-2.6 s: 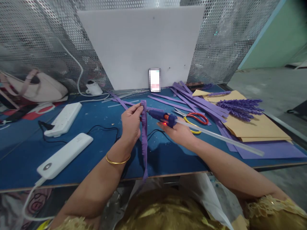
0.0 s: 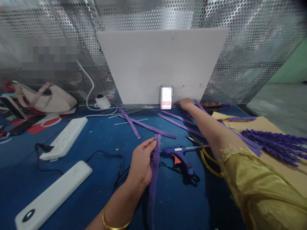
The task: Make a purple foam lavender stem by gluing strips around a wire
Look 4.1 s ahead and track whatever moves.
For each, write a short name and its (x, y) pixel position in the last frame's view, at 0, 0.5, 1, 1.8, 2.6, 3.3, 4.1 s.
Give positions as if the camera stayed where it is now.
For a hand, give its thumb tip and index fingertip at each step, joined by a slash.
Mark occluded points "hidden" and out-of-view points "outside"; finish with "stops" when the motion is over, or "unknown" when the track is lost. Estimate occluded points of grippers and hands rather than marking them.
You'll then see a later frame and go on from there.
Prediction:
fringed purple foam strip: (153, 180) (154, 181) (153, 191) (153, 192) (157, 200) (161, 205) (161, 208)
thin metal wire: hidden hidden hidden (214, 161) (212, 169) (211, 172) (226, 204)
left hand: (159, 141)/(158, 136) (160, 140)/(157, 137) (163, 143)/(159, 139) (165, 144)/(166, 139) (177, 152)/(179, 149) (182, 158)/(180, 153) (182, 158)/(179, 152)
right hand: (178, 108)/(178, 104) (182, 104)/(183, 102) (229, 110)/(226, 110) (207, 162)/(201, 159) (209, 164)/(211, 166) (193, 158)/(191, 156) (191, 164)/(188, 170)

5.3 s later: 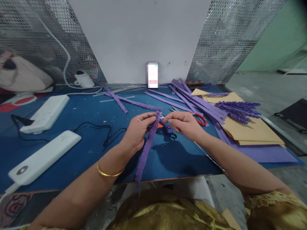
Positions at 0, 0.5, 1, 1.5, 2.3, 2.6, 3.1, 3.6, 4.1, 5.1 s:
fringed purple foam strip: (145, 152) (146, 152) (147, 152) (147, 152) (152, 152) (151, 152) (151, 152) (149, 152) (150, 153) (154, 155)
thin metal wire: (194, 142) (194, 143) (191, 143) (186, 144) (187, 143) (188, 143) (189, 144) (189, 144) (190, 145) (193, 144)
left hand: (160, 118)/(160, 115) (160, 118)/(160, 115) (160, 116)/(158, 117) (160, 115)/(160, 117) (163, 116)/(162, 121) (161, 115)/(160, 121) (163, 118)/(160, 122) (162, 120)/(159, 124) (162, 118)/(160, 122) (165, 124)/(164, 126)
right hand: (168, 121)/(163, 124) (168, 121)/(164, 124) (169, 125)/(161, 126) (166, 123)/(160, 117) (170, 121)/(158, 118) (170, 121)/(159, 119) (168, 122)/(159, 120) (167, 125)/(160, 121) (168, 124)/(160, 121) (165, 124)/(167, 127)

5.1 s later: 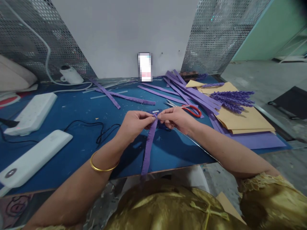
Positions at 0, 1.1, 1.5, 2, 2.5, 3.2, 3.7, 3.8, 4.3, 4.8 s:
fringed purple foam strip: (148, 149) (145, 151) (144, 154) (144, 154) (142, 156) (138, 158) (137, 157) (137, 157) (140, 158) (143, 158)
thin metal wire: (187, 136) hidden hidden (178, 131) (183, 134) (185, 137) (185, 137) (186, 137) hidden hidden
left hand: (158, 118)/(157, 120) (158, 118)/(155, 121) (157, 117)/(155, 121) (159, 116)/(158, 119) (158, 118)/(157, 121) (158, 117)/(156, 121) (158, 115)/(157, 117) (158, 113)/(157, 116) (160, 117)/(158, 120) (159, 116)/(151, 125)

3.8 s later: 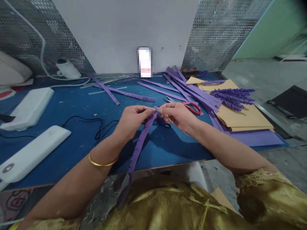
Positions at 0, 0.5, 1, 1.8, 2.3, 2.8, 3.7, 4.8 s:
fringed purple foam strip: (136, 153) (140, 154) (142, 154) (133, 150) (133, 149) (137, 149) (130, 152) (134, 153)
thin metal wire: (185, 134) hidden hidden (176, 136) (182, 129) (183, 129) (181, 130) (180, 134)
left hand: (157, 110)/(156, 113) (159, 113)/(158, 117) (158, 112)/(150, 121) (150, 104)/(150, 108) (153, 102)/(149, 111) (151, 100)/(150, 109) (151, 100)/(152, 102) (154, 103)/(149, 110)
right hand: (157, 111)/(161, 114) (159, 111)/(161, 114) (160, 113)/(158, 119) (155, 118)/(155, 122) (156, 116)/(155, 121) (157, 115)/(156, 120) (156, 115)/(155, 120) (155, 118)/(154, 123)

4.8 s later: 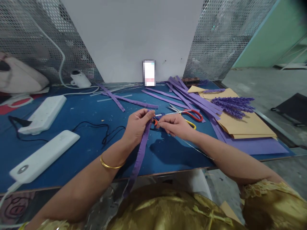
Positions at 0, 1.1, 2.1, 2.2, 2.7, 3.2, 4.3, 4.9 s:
blue hot glue gun: (160, 121) (160, 121) (163, 118) (166, 114) (181, 102) (171, 110) (166, 115) (166, 117)
fringed purple foam strip: (140, 157) (137, 156) (130, 155) stops
thin metal wire: (183, 140) (184, 137) (183, 132) (184, 133) (179, 129) (170, 125) (171, 129) (171, 130)
left hand: (158, 110)/(154, 117) (158, 110)/(157, 116) (153, 105)/(154, 111) (152, 105)/(153, 111) (150, 103)/(151, 109) (147, 105)/(148, 109) stops
right hand: (159, 124)/(158, 129) (160, 122)/(159, 128) (161, 118)/(165, 120) (163, 115)/(166, 118) (172, 100)/(172, 104) (166, 119)/(169, 116) (161, 123)/(172, 121) (160, 126)/(171, 122)

